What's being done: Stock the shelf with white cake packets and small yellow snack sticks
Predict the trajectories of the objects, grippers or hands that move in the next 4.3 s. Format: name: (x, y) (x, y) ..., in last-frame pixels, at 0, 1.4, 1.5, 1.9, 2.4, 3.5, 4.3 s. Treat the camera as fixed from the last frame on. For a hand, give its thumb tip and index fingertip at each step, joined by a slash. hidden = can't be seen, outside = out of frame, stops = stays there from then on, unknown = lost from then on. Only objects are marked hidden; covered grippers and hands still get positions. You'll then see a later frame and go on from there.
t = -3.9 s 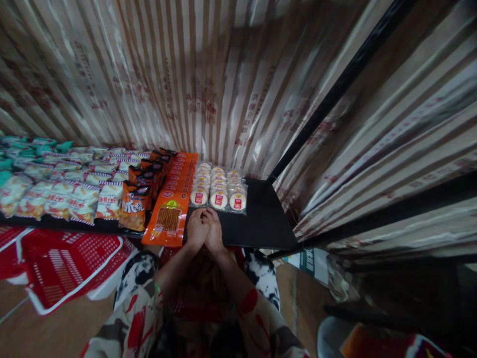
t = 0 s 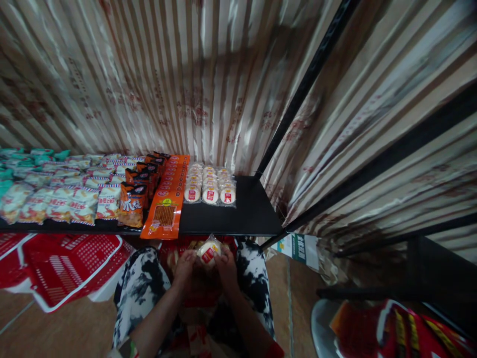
white cake packet with red label: (209, 253) (206, 236) (205, 235) (206, 226) (200, 213) (192, 199) (192, 201)
left hand: (197, 253)/(195, 253) (199, 247)/(197, 247) (199, 246)/(196, 244) (194, 248)/(196, 237) (200, 241)/(201, 224) (196, 225)/(196, 210) (202, 227)/(201, 216)
right hand: (216, 253)/(220, 247) (213, 240)/(213, 228) (213, 238)/(214, 227) (213, 228)/(213, 218) (207, 216)/(209, 207) (200, 204)/(200, 193) (203, 213)/(200, 204)

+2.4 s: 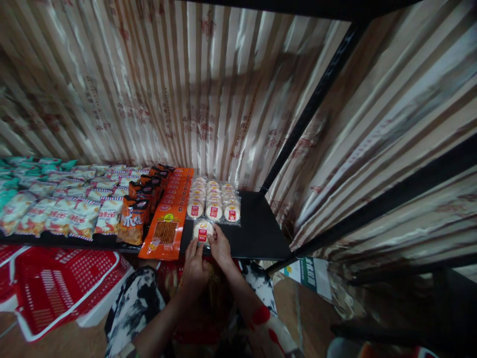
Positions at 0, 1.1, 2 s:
white cake packet with red label: (203, 232) (194, 216) (194, 217)
left hand: (201, 263)/(203, 243) (197, 244)/(198, 228) (203, 248)/(203, 234)
right hand: (210, 235)/(212, 224) (202, 221)/(203, 209) (206, 231)/(202, 222)

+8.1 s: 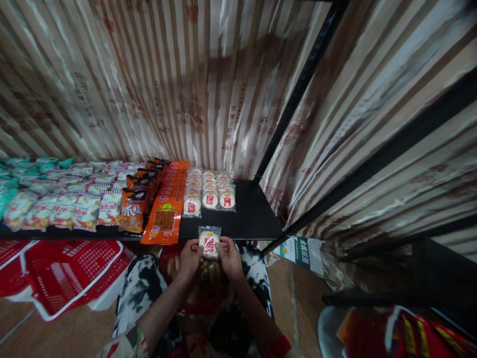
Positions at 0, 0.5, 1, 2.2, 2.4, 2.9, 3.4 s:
white cake packet with red label: (209, 243) (211, 231) (212, 221) (211, 206) stops
left hand: (201, 246)/(200, 243) (203, 241)/(204, 235) (202, 230)/(205, 223) (206, 216)/(208, 211) (206, 216)/(208, 211) (208, 219)/(211, 212) (209, 219)/(213, 212)
right hand: (217, 244)/(218, 240) (220, 234)/(218, 231) (222, 224)/(219, 220) (219, 213)/(217, 206) stops

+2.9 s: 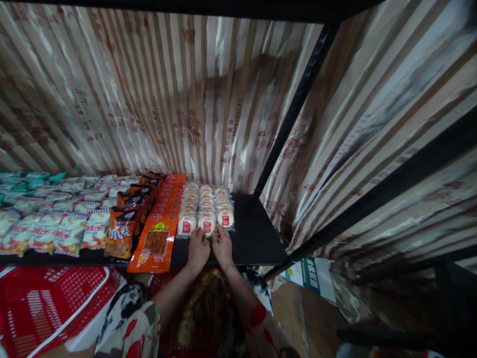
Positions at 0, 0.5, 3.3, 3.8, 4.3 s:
white cake packet with red label: hidden hidden (190, 301) (198, 304) (204, 289)
right hand: (216, 235)/(214, 224) (216, 235)/(214, 224) (201, 299)/(194, 304) (206, 287)/(202, 291) (213, 281)/(210, 280)

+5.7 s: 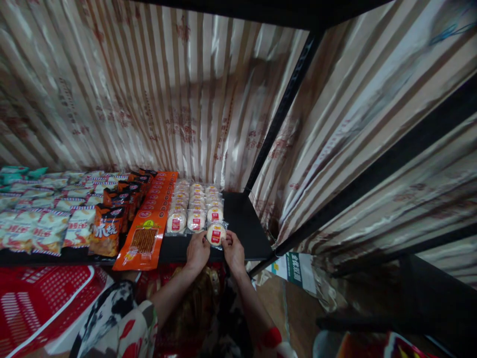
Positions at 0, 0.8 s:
white cake packet with red label: (216, 235) (216, 225)
left hand: (205, 241)/(207, 233) (210, 234)/(208, 223)
right hand: (224, 239)/(224, 233) (224, 228)/(223, 223)

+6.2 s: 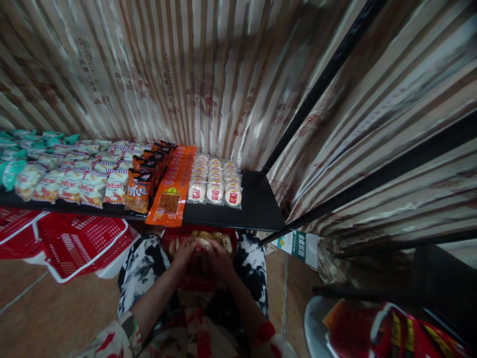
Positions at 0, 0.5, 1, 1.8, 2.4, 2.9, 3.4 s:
white cake packet with red label: (203, 243) (205, 245) (207, 240) (214, 219) (217, 206) (217, 202) (217, 201)
left hand: (200, 238)/(196, 238) (199, 243)/(196, 241) (203, 242)/(202, 244) (207, 219)/(205, 216) (209, 211)/(209, 205) stops

